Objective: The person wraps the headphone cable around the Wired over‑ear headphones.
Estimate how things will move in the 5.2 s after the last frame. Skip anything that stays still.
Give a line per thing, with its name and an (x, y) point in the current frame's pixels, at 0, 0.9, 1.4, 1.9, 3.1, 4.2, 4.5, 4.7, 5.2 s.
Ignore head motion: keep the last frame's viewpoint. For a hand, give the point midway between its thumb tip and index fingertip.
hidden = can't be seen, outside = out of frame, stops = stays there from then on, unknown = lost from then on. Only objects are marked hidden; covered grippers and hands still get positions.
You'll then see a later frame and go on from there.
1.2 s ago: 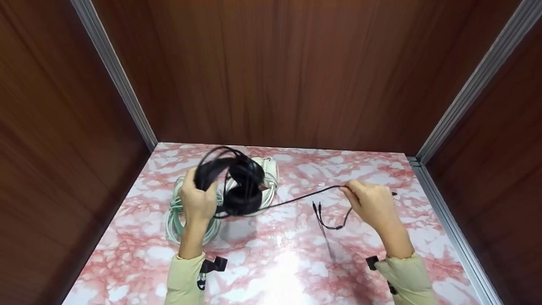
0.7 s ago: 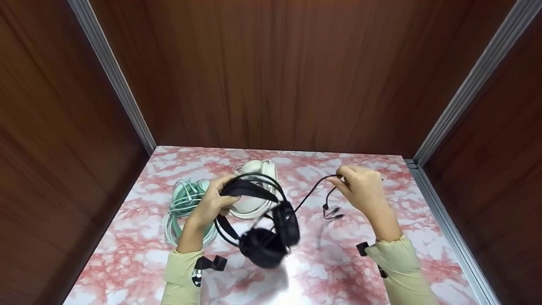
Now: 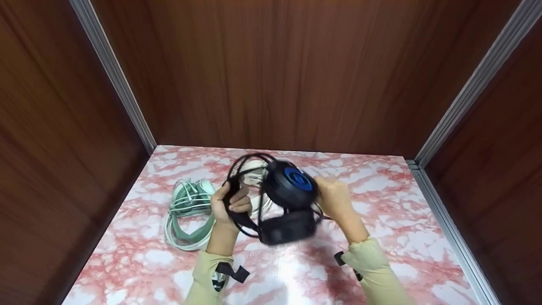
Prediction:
black over-ear headphones with cable: (273, 200) (204, 162) (204, 168) (213, 174) (282, 225) (282, 191) (296, 201) (299, 201) (326, 186)
left hand: (236, 180) (177, 185) (178, 178) (191, 172) (242, 189) (252, 197) (272, 211) (281, 211) (288, 226)
right hand: (319, 184) (320, 222) (334, 230) (363, 233) (343, 172) (307, 206) (319, 202) (326, 201) (354, 180)

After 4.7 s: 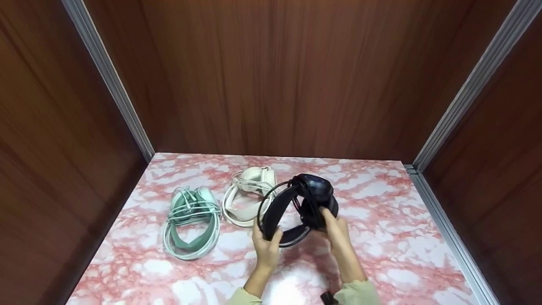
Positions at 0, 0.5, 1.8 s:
black over-ear headphones with cable: (299, 208) (325, 192) (324, 199)
left hand: (280, 218) (287, 233) (300, 261)
right hand: (325, 207) (353, 185) (352, 185)

